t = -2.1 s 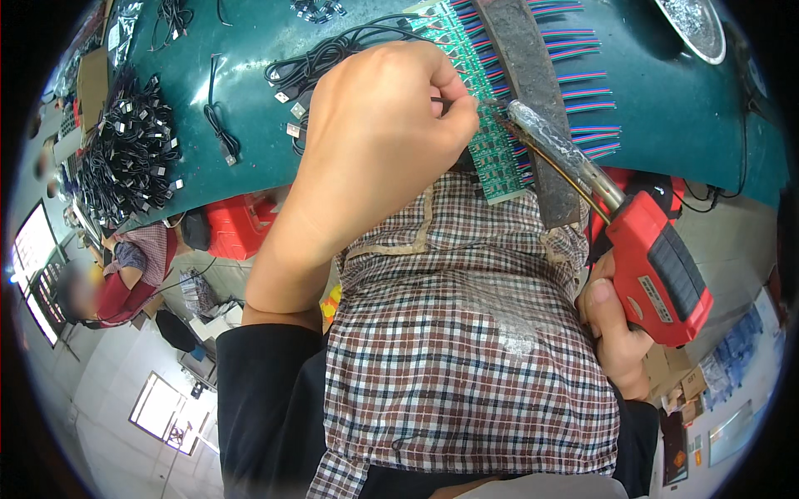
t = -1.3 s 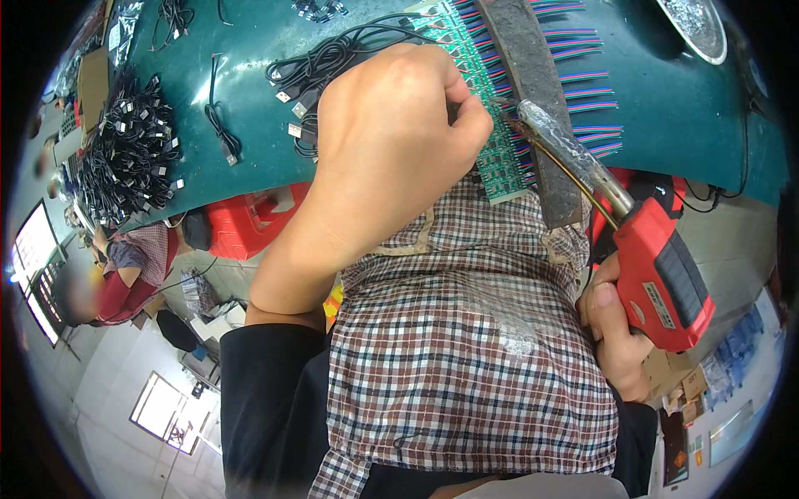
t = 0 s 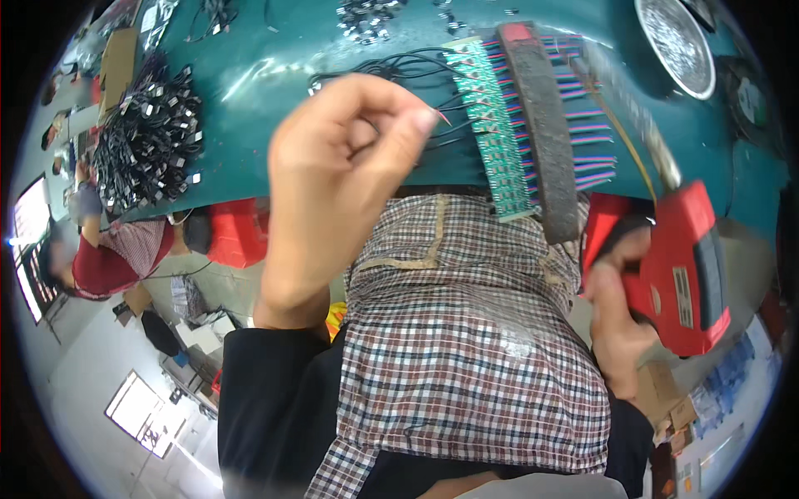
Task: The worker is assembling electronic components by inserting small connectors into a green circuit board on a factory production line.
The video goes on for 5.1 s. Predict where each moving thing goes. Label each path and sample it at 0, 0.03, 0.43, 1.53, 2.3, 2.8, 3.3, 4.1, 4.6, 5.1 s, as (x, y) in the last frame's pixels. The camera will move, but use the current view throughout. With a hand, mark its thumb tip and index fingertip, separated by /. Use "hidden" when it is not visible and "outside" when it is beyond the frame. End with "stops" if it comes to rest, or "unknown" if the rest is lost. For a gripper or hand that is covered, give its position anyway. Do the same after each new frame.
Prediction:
red soldering gun: (680, 231) (687, 221) (629, 138) (649, 257) (628, 249) (634, 256) (641, 263) (636, 267) (643, 272) (660, 264)
black USB cable: (418, 120) (434, 133) (454, 183) (348, 160) (347, 165) hidden hidden (349, 162) (349, 159) (354, 167)
left hand: (411, 110)/(403, 108) (435, 123)/(425, 124) (510, 174)/(495, 172) (484, 135)/(469, 139) (481, 136)/(466, 142) unknown
right hand: (601, 275)/(617, 256) (592, 265)/(619, 238) (526, 191)/(566, 142) (597, 300)/(607, 276) (583, 296)/(591, 283) (589, 301)/(596, 296) (592, 303)/(602, 301) (586, 312)/(598, 286) (589, 313)/(597, 301) (612, 302)/(612, 285)

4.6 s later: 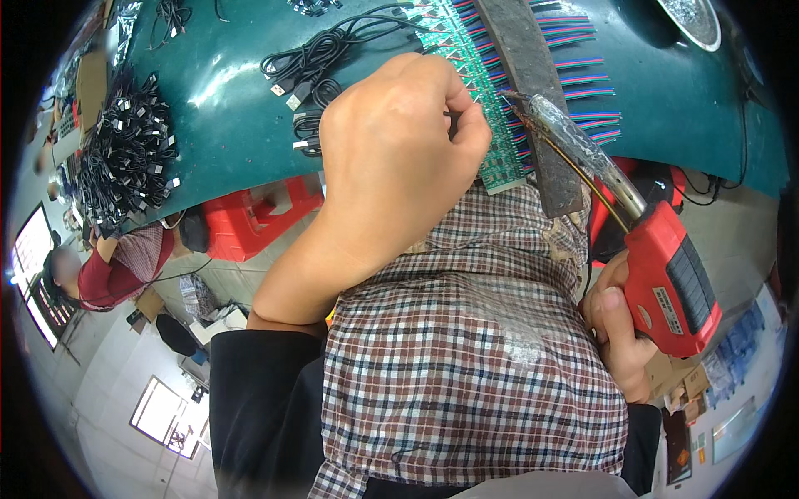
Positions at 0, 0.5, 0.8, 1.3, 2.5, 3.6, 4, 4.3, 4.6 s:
red soldering gun: (657, 245) (677, 237) (683, 232) (681, 225) (648, 250) (640, 245) (638, 247) (631, 248) (630, 245)
black USB cable: hidden (193, 11) (204, 22) (143, 59) (443, 133) (449, 130) (441, 125) stops
left hand: (462, 106)/(448, 107) (420, 87)/(398, 61) (209, 30)/(215, 14) unknown
right hand: (598, 293)/(607, 278) (623, 281)/(623, 260) (633, 273)/(625, 265) (623, 271)/(625, 268) (593, 293)/(597, 281) (590, 289)/(597, 290) (588, 295)/(593, 272) (582, 296)/(586, 286) (585, 295)/(589, 289)

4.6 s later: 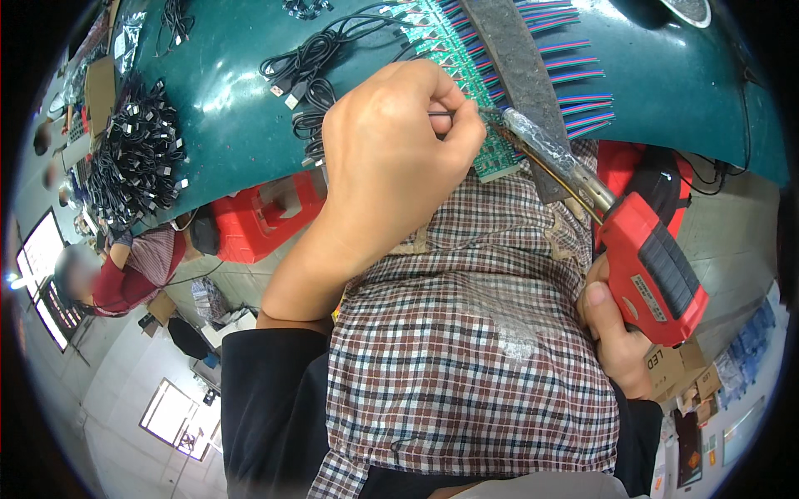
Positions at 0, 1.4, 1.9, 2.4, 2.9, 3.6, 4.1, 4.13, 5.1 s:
red soldering gun: (637, 235) (693, 215) (693, 205) (695, 205) (691, 70) (694, 88) (682, 74) (685, 73) (650, 249)
black USB cable: (439, 114) (395, 161) (395, 161) (395, 161) hidden hidden hidden hidden hidden
black USB cable: hidden outside outside (186, 57) (400, 181) (454, 150) (468, 159) (467, 162) (446, 125)
left hand: (462, 109)/(447, 112) (227, 16)/(225, 14) outside outside (481, 61)/(468, 65) (524, 125)/(509, 123) (522, 143)/(504, 134) (523, 146)/(505, 136) (465, 115)/(449, 119)
right hand: (591, 288)/(595, 282) (643, 256)/(640, 243) (641, 247)/(636, 243) (641, 249)/(638, 234) (567, 130)/(611, 68) (539, 154)/(588, 89) (546, 146)/(597, 73) (547, 146)/(597, 74) (598, 292)/(610, 266)

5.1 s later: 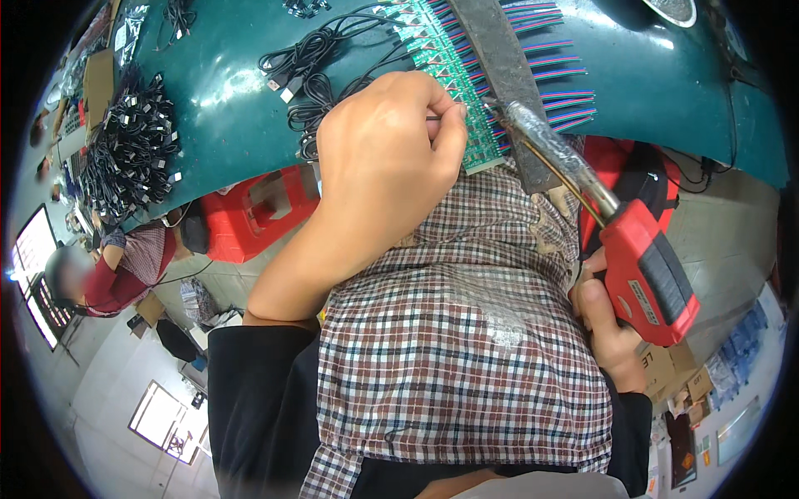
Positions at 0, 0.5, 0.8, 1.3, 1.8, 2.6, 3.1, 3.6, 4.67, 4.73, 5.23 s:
red soldering gun: (634, 242) (615, 233) (629, 239) (626, 245) (621, 240) (665, 236) (670, 219) (669, 221) (598, 139) (596, 137) (634, 114)
black USB cable: (433, 119) (433, 121) (434, 118) (433, 115) (440, 120) (345, 157) (345, 157) (345, 157) hidden hidden hidden
black USB cable: hidden hidden hidden hidden hidden outside outside (247, 39) (434, 160) (435, 166) (434, 217)
left hand: (452, 112)/(437, 115) (451, 114)/(437, 116) (452, 113)/(438, 114) (453, 116)/(438, 109) (457, 124)/(443, 119) (349, 16)/(339, 19) outside outside (472, 158)/(469, 137) (477, 165)/(474, 140) (472, 214)/(465, 205)
right hand: (583, 285)/(595, 260) (572, 277)/(576, 265) (582, 279)/(587, 272) (579, 287)/(586, 264) (576, 287)/(582, 272) (616, 270)/(613, 263) (619, 259)/(617, 262) (617, 261)/(615, 257) (501, 180)/(542, 122) (495, 187)/(537, 128) (511, 222)/(544, 140)

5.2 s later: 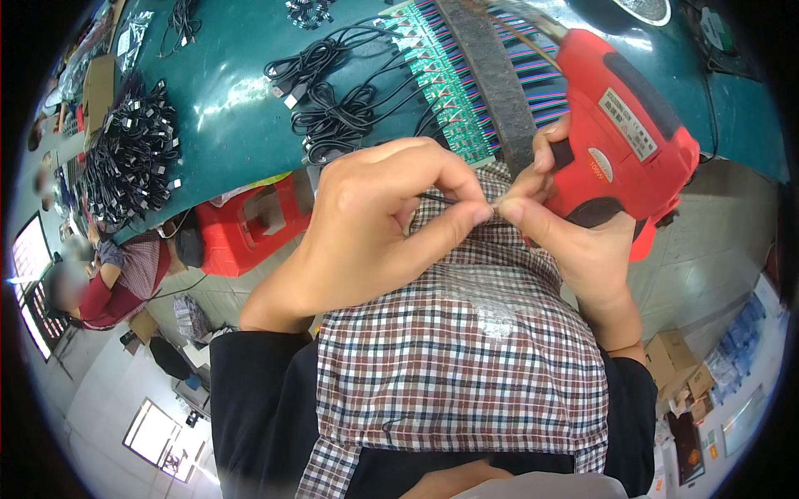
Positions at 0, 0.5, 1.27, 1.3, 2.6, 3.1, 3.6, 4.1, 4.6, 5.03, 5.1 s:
red soldering gun: (612, 106) (657, 223) (613, 240) (612, 240) (613, 236) (613, 242) (616, 241) (639, 229) (643, 215) (645, 204) (646, 201)
black USB cable: (437, 198) (425, 134) (431, 129) (431, 129) (434, 131) (430, 128) (434, 126) (453, 138) (377, 171) stops
black USB cable: hidden hidden hidden hidden hidden hidden hidden hidden outside (223, 77) (215, 95)
left hand: (469, 206)/(461, 197) (453, 134)/(431, 139) (454, 121)/(432, 126) (454, 122)/(433, 129) (447, 119)/(433, 128) (453, 132)/(436, 126) (447, 131)/(434, 124) (456, 127)/(440, 122) outside (227, 84)/(212, 82) (230, 81)/(212, 79)
right hand: (505, 212)/(532, 135) (586, 267)/(606, 222) (572, 282)/(578, 263) (572, 282)/(578, 264) (571, 278)/(577, 273) (572, 281)/(578, 268) (572, 281)/(577, 274) (593, 266)/(597, 262) (602, 252)/(603, 250) (601, 244)/(605, 242) (601, 243)/(606, 239)

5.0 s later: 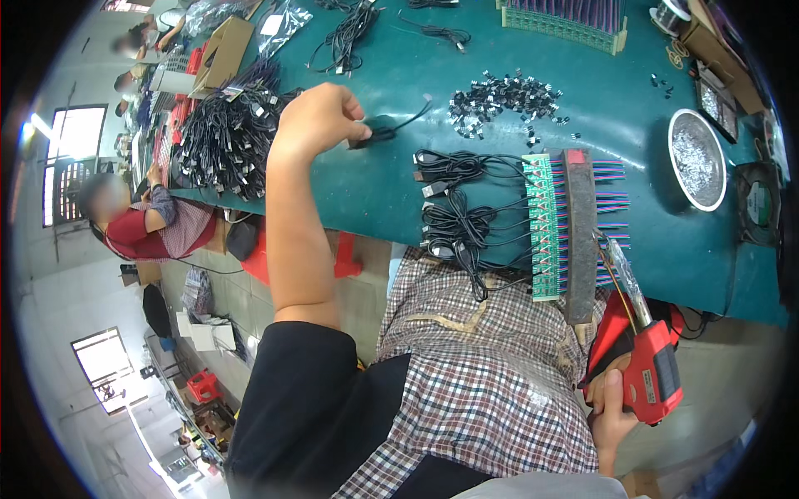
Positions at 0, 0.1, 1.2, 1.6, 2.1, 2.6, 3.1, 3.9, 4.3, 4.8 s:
red soldering gun: (650, 347) (652, 345) (638, 296) (631, 307) (634, 305) (665, 327) (626, 377) (615, 369) (619, 376) (617, 376)
black USB cable: (378, 133) (366, 145) (529, 292) (517, 314) (523, 321) (505, 286) (511, 266) (519, 268) stops
left hand: (366, 133)/(351, 122) (370, 132)/(352, 119) (552, 309)/(556, 297) (538, 321)/(538, 313) (532, 331)/(536, 322) (528, 291)/(520, 288) (535, 268)/(520, 268) stops
right hand: (609, 371)/(613, 370) (610, 370)/(614, 368) (557, 327)/(594, 288) (562, 331)/(588, 301) (553, 338)/(588, 302) (587, 346)/(612, 320) (577, 401)/(589, 383) (569, 397)/(577, 383) stops

